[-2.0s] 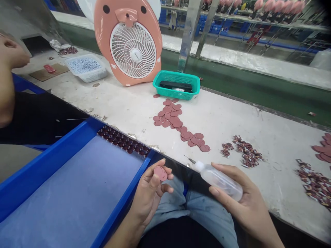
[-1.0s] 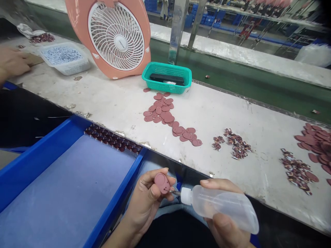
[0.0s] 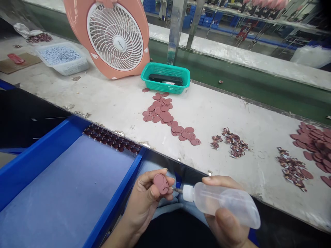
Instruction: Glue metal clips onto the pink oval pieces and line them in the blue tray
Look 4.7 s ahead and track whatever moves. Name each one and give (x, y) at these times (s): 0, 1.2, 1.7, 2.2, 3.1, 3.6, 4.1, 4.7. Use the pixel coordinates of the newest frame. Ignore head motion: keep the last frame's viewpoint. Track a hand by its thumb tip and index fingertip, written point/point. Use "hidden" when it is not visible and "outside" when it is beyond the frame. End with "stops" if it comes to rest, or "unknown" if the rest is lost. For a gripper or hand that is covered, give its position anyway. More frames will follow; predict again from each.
clear plastic glue bottle: (223, 203) (204, 103) (205, 110) stops
pink oval piece: (161, 184) hidden hidden (156, 157) (156, 193) (158, 190) (157, 188) (154, 187)
dark red metal clip: (221, 81) (221, 81) (251, 71) (279, 62) hidden (157, 223) (151, 220) (145, 216)
right hand: (214, 211)/(205, 183) (199, 103)/(199, 99) (245, 82)/(250, 81) (267, 70)/(260, 72) (164, 198)/(155, 195) (167, 203)/(155, 206) (165, 199)/(155, 200) (159, 199)/(149, 198)

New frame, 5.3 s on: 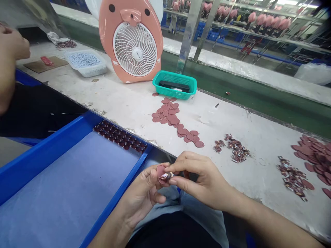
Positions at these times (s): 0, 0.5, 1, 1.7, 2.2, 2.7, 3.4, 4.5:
clear plastic glue bottle: (210, 116) (210, 116) (210, 116) (210, 116) (210, 116) (210, 116) (208, 114) (224, 188)
pink oval piece: (162, 174) (155, 155) (128, 152) (124, 151) hidden hidden hidden hidden
dark red metal clip: (167, 176) (148, 161) (122, 154) (124, 152) hidden hidden hidden hidden
pink oval piece: (200, 144) (200, 144) (200, 144) (200, 144) (199, 144) (192, 168) (160, 161) (166, 166)
left hand: (156, 168)/(167, 165) (153, 163)/(150, 165) (128, 151)/(126, 151) (130, 152)/(127, 150) (130, 147)/(125, 149) (170, 170)/(168, 163) (156, 158)/(161, 150) (163, 161)/(168, 156)
right hand: (170, 180)/(163, 173) (156, 166)/(152, 161) (174, 177)/(169, 173) (185, 168)/(181, 165) (192, 152)/(194, 144) (198, 171)/(192, 162) (204, 114)/(209, 112) (220, 197)/(208, 168)

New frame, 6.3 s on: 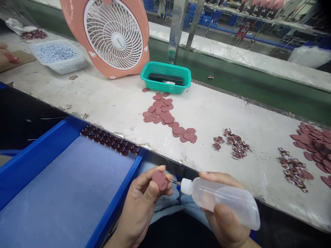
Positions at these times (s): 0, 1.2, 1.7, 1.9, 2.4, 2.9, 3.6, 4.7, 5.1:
clear plastic glue bottle: (222, 200) (199, 112) stops
pink oval piece: (160, 180) hidden hidden hidden (166, 182) (162, 197) (163, 200) (159, 200) (160, 199)
dark red metal clip: (211, 77) (211, 77) (260, 34) (289, 9) (182, 154) (171, 179) (170, 189) (178, 205) (174, 202)
right hand: (214, 206)/(204, 175) (230, 78)/(232, 79) (233, 78)/(236, 79) (239, 67)/(240, 68) (194, 161)/(188, 156) (175, 200)/(166, 197) (181, 210)/(166, 211) (176, 213)/(156, 219) (174, 211)/(157, 217)

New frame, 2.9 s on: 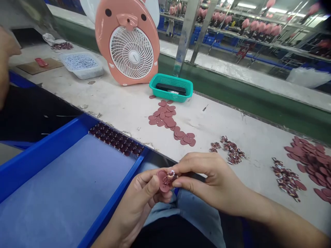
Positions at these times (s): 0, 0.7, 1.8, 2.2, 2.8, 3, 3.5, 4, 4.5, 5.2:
pink oval piece: (164, 181) (165, 183) (161, 183) (161, 184) (159, 185) (156, 182) (155, 179) (149, 164) (128, 157) (126, 157)
dark red metal clip: (171, 176) (169, 186) (176, 202) (172, 199) (168, 192) (165, 185) (163, 184) (145, 174) (122, 159) (125, 158)
left hand: (160, 175)/(169, 179) (163, 177)/(170, 182) (164, 182)/(168, 179) (162, 181)/(168, 177) (158, 181)/(163, 190) (155, 178)/(161, 183) (152, 174)/(163, 175) (147, 175)/(143, 176) (127, 156)/(125, 158) (131, 157)/(128, 156)
right hand: (174, 183)/(167, 178) (178, 188)/(168, 186) (175, 192)/(160, 191) (173, 191)/(160, 191) (168, 192)/(159, 187) (167, 201)/(158, 174) (163, 185)/(156, 178) (150, 176)/(146, 169) (157, 189)/(154, 186) (169, 180)/(165, 177)

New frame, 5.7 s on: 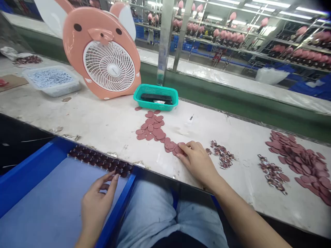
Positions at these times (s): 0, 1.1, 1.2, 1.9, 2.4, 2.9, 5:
clear plastic glue bottle: (186, 127) (186, 127) (187, 123) (220, 209) (212, 212) (214, 214) (191, 127)
pink oval piece: (179, 149) (152, 183) (151, 185) (156, 196) (158, 198) (156, 199) hidden
left hand: (117, 175)/(113, 173) (150, 178)/(155, 169) (149, 180)/(155, 171) (152, 194)/(159, 183) (154, 199)/(161, 186) (154, 199)/(159, 187) unknown
right hand: (179, 153)/(179, 146) (185, 127)/(189, 124) (183, 127)/(185, 126) (230, 220)/(210, 192) (212, 221)/(202, 195) (213, 220)/(203, 195) (197, 109)/(197, 107)

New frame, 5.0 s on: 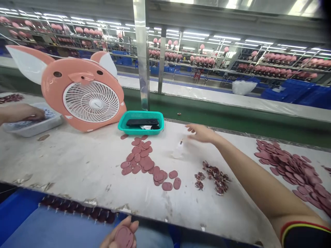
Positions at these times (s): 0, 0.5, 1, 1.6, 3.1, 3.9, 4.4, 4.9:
dark red metal clip: (179, 114) (186, 120) (204, 135) hidden hidden outside outside outside
right hand: (184, 131)/(184, 128) (184, 113)/(187, 113) (201, 131)/(200, 129) outside outside outside outside outside

